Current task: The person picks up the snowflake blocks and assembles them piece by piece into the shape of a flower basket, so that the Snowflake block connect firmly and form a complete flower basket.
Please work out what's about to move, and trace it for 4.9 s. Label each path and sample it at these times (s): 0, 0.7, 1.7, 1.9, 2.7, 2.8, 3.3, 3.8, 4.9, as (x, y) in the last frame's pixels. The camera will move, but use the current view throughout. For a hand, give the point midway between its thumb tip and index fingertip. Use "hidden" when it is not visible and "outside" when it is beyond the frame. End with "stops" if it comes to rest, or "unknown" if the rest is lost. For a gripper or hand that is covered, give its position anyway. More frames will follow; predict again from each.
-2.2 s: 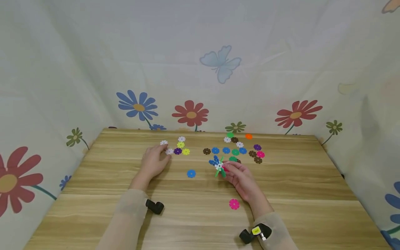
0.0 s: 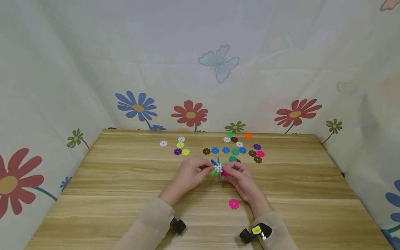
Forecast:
multicolored snowflake block assembly: (219, 169) (221, 170) (225, 169) (225, 169) (226, 166) (226, 167) (226, 167) (228, 164) (228, 162)
purple snowflake block: (177, 151) (177, 151) (178, 155) (178, 158) (214, 163) (215, 163) (216, 165) (220, 159) (222, 155)
left hand: (209, 166) (212, 167) (175, 153) (176, 156) (209, 161) (209, 162) (211, 165) (209, 159) (193, 166)
right hand: (220, 167) (219, 162) (219, 164) (219, 164) (218, 162) (219, 162) (217, 163) (221, 159) (222, 162)

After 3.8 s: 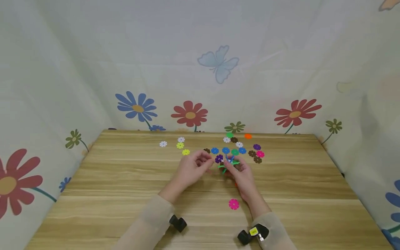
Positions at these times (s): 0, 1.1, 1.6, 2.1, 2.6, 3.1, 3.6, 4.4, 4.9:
purple snowflake block: (219, 159) (222, 155) (220, 157) (219, 158) (218, 159) (219, 161) (218, 159) (227, 152) (229, 152)
blue snowflake block: hidden (196, 169) (210, 163) (213, 166) (213, 167) (215, 168) (215, 168) (221, 156) (222, 155)
yellow snowflake block: (186, 152) (186, 152) (186, 152) (186, 152) (186, 152) (186, 152) (186, 152) (188, 159) (189, 163)
left hand: (208, 160) (193, 167) (206, 161) (209, 164) (210, 163) (211, 165) (210, 163) (187, 158) (187, 162)

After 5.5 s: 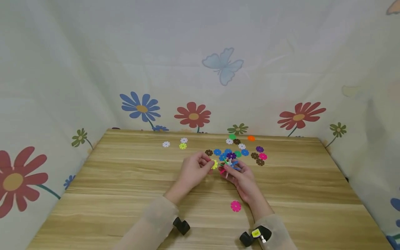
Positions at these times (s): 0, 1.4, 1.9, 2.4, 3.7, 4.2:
yellow snowflake block: (214, 165) (219, 168) (219, 163) (222, 159) stops
white snowflake block: (166, 144) (166, 144) (166, 144) (166, 144) (219, 168) (219, 168)
left hand: (209, 162) (212, 166) (178, 149) (165, 142) (214, 164) (214, 165)

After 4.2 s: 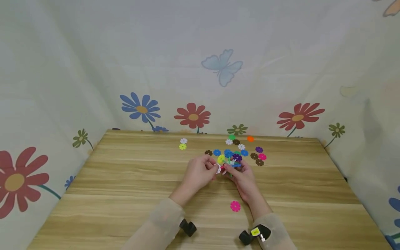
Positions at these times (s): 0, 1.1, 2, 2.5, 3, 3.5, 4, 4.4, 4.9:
multicolored snowflake block assembly: (229, 163) (228, 162) (234, 157) (233, 158) (233, 160) (233, 161) stops
purple snowflake block: (237, 158) (236, 158) (243, 155) (243, 160) (242, 164) (242, 165) stops
blue snowflake block: (229, 155) (229, 154) (237, 151) (238, 153) (239, 156) (239, 157) stops
yellow snowflake block: (221, 159) (221, 157) (228, 150) (229, 151) (231, 153) (230, 154) stops
white snowflake block: (219, 169) (217, 165) (223, 157) (222, 157) (222, 156) (222, 157) stops
white snowflake block: (184, 141) (184, 141) (184, 142) (197, 147) (214, 163) (218, 164) (220, 166) stops
left hand: (214, 165) (207, 156) (181, 141) (195, 145) (208, 160) (213, 162) (215, 164) stops

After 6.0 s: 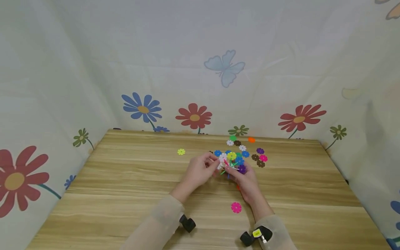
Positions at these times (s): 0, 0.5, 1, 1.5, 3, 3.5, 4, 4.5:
blue snowflake block: (239, 160) (242, 160) (243, 162) (242, 164) (245, 166) (245, 167) (245, 168) (249, 167)
yellow snowflake block: (232, 156) (236, 154) (238, 155) (237, 156) (241, 157) (241, 159) (242, 160) (247, 158)
white snowflake block: (223, 158) (228, 154) (231, 153) (229, 153) hidden hidden hidden hidden
white snowflake block: (221, 166) (224, 160) (226, 157) (224, 157) hidden hidden hidden hidden
yellow snowflake block: (181, 151) (181, 151) (181, 152) (185, 156) (222, 166) (222, 167) (223, 166) (227, 160)
left hand: (215, 160) (178, 149) (178, 151) (180, 156) (216, 167) (216, 167) (218, 167) (205, 158)

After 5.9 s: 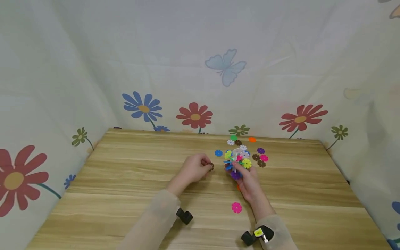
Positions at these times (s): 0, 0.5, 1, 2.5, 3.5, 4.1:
multicolored snowflake block assembly: (238, 163) (236, 165) (236, 165) (241, 163) (253, 160) (246, 162)
purple snowflake block: (236, 175) (234, 176) (234, 177) (238, 175) (247, 170) (239, 170)
yellow snowflake block: (247, 163) (245, 165) (245, 166) (252, 165) (262, 164) (254, 166)
yellow snowflake block: (228, 155) (226, 157) (225, 158) (234, 154) (248, 149) (242, 150)
brown snowflake block: (211, 167) (218, 164) (220, 165) (229, 161) (242, 156) (235, 155)
pink snowflake block: (237, 208) (237, 208) (237, 208) (237, 208) (237, 206) (223, 172)
left hand: (208, 165) (215, 163) (217, 166) (221, 167) (233, 204) (220, 171)
right hand: (228, 160) (227, 160) (226, 161) (233, 158) (245, 154) (238, 157)

